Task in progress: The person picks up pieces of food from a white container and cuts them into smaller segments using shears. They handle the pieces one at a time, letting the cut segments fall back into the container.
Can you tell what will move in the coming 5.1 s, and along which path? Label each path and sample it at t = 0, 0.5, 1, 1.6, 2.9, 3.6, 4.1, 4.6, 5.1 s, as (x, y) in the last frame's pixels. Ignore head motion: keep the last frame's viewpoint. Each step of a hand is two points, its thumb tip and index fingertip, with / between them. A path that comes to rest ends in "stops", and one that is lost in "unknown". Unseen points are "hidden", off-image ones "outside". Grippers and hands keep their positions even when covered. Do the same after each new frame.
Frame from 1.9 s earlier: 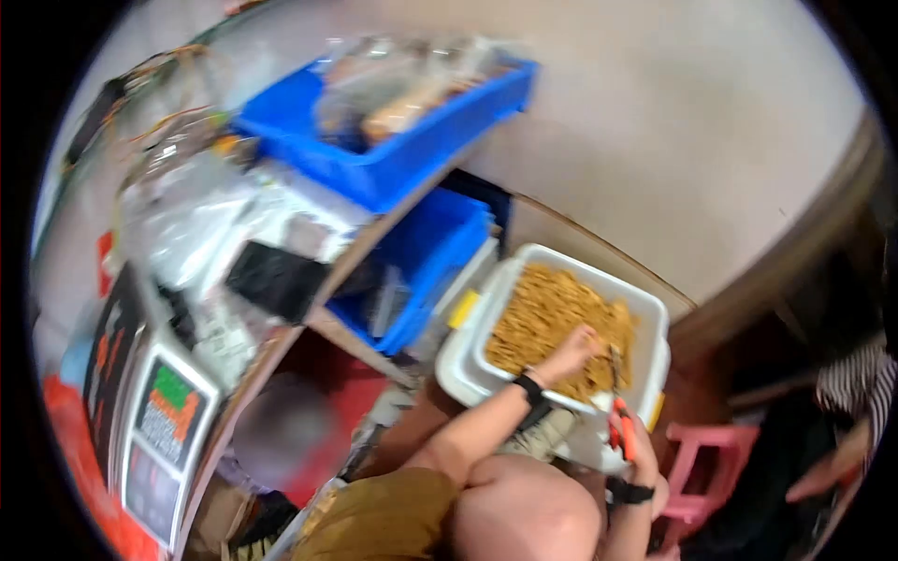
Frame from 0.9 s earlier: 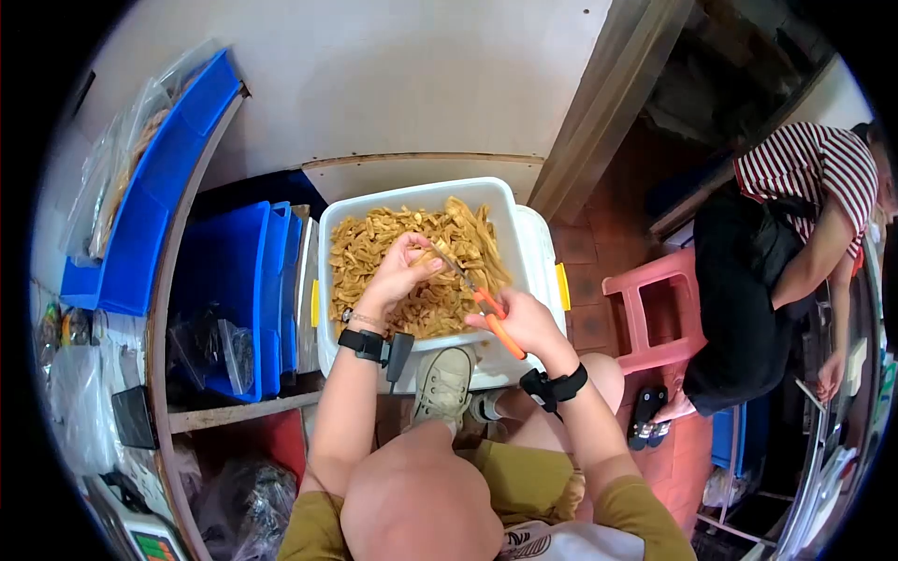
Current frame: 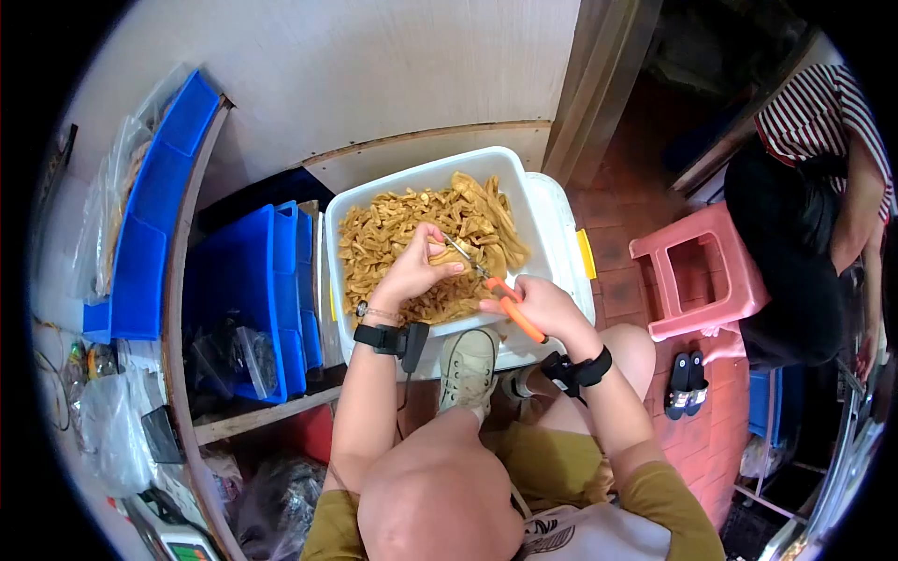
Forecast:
orange-handled shears: (492, 283) (507, 284) (497, 291) (494, 294) (487, 288) (492, 294) (496, 294) (488, 300) (473, 305)
yellow-brown dried food strip: (446, 255) (440, 247) (429, 256) (432, 251) (446, 257) (424, 246) (442, 254) (443, 259) (421, 269)
left hand: (458, 261)/(441, 239) (437, 245)/(434, 229) (434, 244)/(418, 236) (444, 249)/(417, 239) (453, 260)/(438, 249) (425, 243)/(432, 240) (452, 254)/(457, 253) (456, 262)/(462, 261) (436, 274)/(432, 265)
right hand: (482, 305)/(523, 308) (497, 307)/(535, 305) (490, 316)/(530, 306) (483, 317)/(520, 310) (476, 310)/(514, 316) (483, 318)/(522, 313) (483, 316)/(524, 313) (476, 320)/(507, 319) (462, 326)/(499, 325)

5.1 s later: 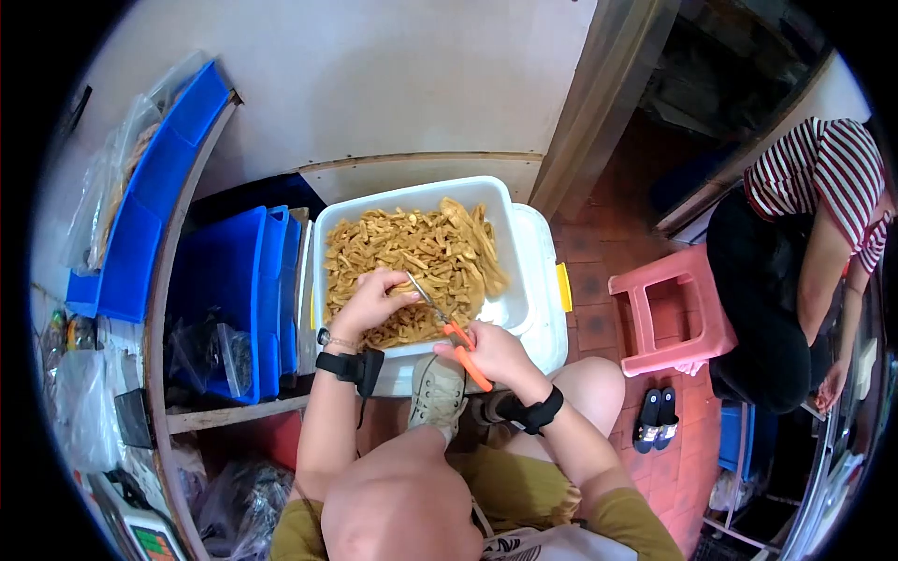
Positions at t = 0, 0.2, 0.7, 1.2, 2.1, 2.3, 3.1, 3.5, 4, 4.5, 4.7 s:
orange-handled shears: (449, 327) (452, 322) (467, 322) (462, 318) (461, 320) (461, 319) (474, 313) (480, 315) (482, 320) stops
yellow-brown dried food strip: (403, 288) (407, 288) (403, 271) (407, 280) (409, 278) (410, 276) (419, 274) (411, 277) (421, 293) stops
left hand: (416, 294)/(413, 284) (421, 295)/(417, 286) (403, 272)/(403, 268) (415, 287)/(418, 281) (421, 285)/(413, 270) (424, 284)/(415, 272) (419, 277)/(419, 269) (410, 273)/(407, 266) (423, 278)/(419, 271) (419, 272)/(407, 263) (422, 275)/(408, 267)
right hand: (437, 346)/(473, 349) (439, 342)/(476, 343) (458, 345)/(500, 337) (451, 342)/(492, 325) (454, 341)/(492, 342) (453, 341)/(489, 342) (460, 334)/(498, 332) (469, 339)/(506, 332) stops

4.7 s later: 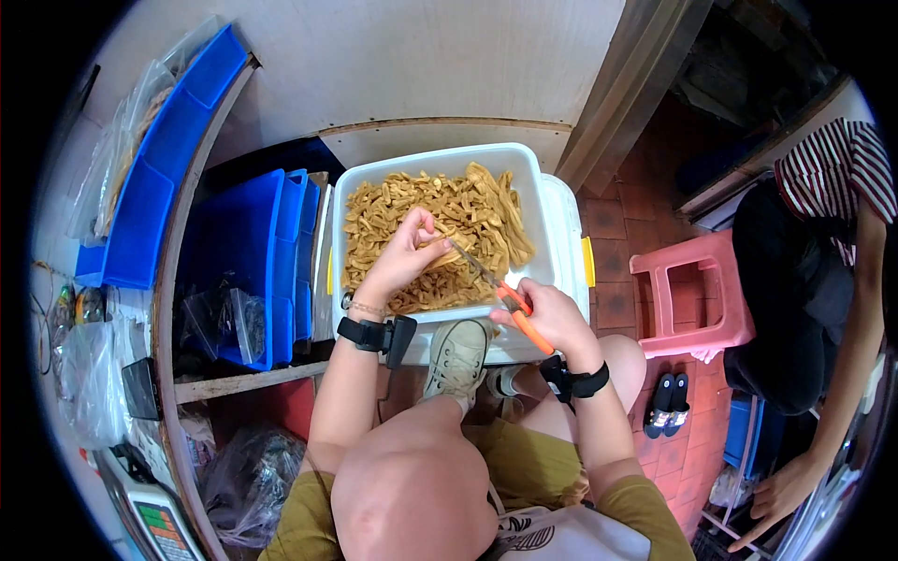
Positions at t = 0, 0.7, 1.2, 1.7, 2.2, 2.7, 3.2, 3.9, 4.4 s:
orange-handled shears: (502, 292) (498, 284) (500, 288) (494, 295) (496, 307) (513, 268) (514, 265) (511, 266) (521, 262)
yellow-brown dried food strip: (446, 252) (443, 245) (452, 246) (442, 243) (424, 229) (471, 214) (471, 223) (463, 233) (474, 237)
left hand: (449, 239)/(434, 230) (441, 239)/(444, 243) (450, 240)/(453, 240) (448, 243)/(452, 241) (439, 237)/(435, 234) (483, 226)/(477, 226) (481, 224)/(477, 227) (468, 228)/(472, 228) (480, 232)/(480, 236)
right hand: (492, 315)/(527, 305) (486, 306)/(521, 304) (486, 311)/(522, 301) (475, 311)/(515, 317) (472, 324)/(507, 331) (495, 274)/(516, 297) (498, 274)/(518, 290) (500, 280)/(532, 295) (514, 281)/(546, 286)

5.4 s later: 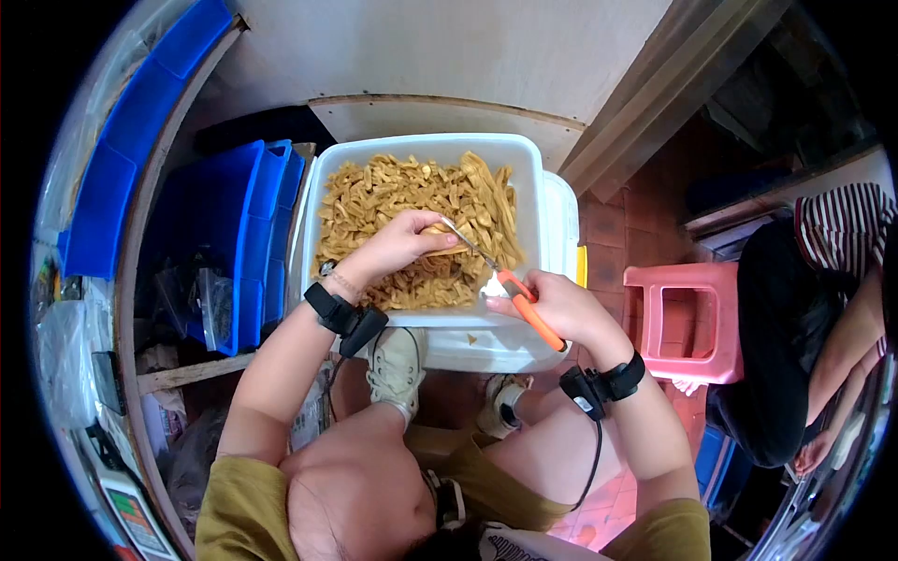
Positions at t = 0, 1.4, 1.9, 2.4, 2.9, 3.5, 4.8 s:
orange-handled shears: (505, 278) (497, 273) (493, 276) (498, 267) (495, 272) (498, 274) (491, 260)
yellow-brown dried food strip: (443, 238) (438, 235) (438, 242) (415, 207) (425, 223) (436, 226) (441, 220)
left hand: (452, 235)/(456, 235) (448, 225)/(451, 229) (449, 233)/(457, 241) (415, 198)/(422, 195) (433, 217)/(441, 214) (450, 226)/(458, 226) (445, 215)/(454, 213)
right hand: (491, 300)/(534, 304) (483, 295)/(527, 304) (481, 299)/(524, 306) (484, 290)/(529, 295) (482, 296)/(527, 302) (480, 297)/(522, 299) (476, 288)/(517, 288)

